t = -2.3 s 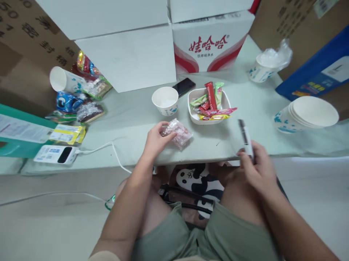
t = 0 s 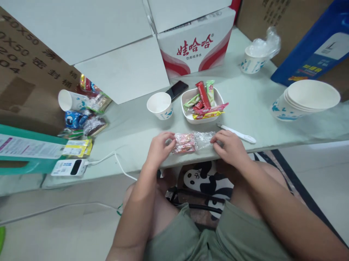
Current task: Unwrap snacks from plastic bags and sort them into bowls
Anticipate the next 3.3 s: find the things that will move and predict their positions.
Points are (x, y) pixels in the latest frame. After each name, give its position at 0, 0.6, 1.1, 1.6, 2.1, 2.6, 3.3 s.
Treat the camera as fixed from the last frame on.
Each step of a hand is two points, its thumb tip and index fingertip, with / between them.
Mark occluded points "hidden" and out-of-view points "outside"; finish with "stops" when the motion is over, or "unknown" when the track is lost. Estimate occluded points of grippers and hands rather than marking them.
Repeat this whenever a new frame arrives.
pink snack pack: (185, 143) (187, 141) (190, 144) (186, 144) (188, 148) (179, 142) (178, 147)
clear plastic wrap: (193, 141) (188, 138) (186, 146) (182, 146) (177, 143) (160, 142) (150, 140)
left hand: (175, 141)/(176, 143) (158, 143)/(157, 142) (171, 140)/(171, 143) (165, 136)/(162, 126) (160, 130)/(160, 141) (147, 117)/(151, 136) (129, 123)/(130, 137)
right hand: (215, 144)/(211, 145) (221, 140)/(218, 142) (207, 141)/(204, 139) (202, 146)/(196, 145) (196, 146)/(185, 141) (196, 150)/(195, 133) (181, 155)/(176, 143)

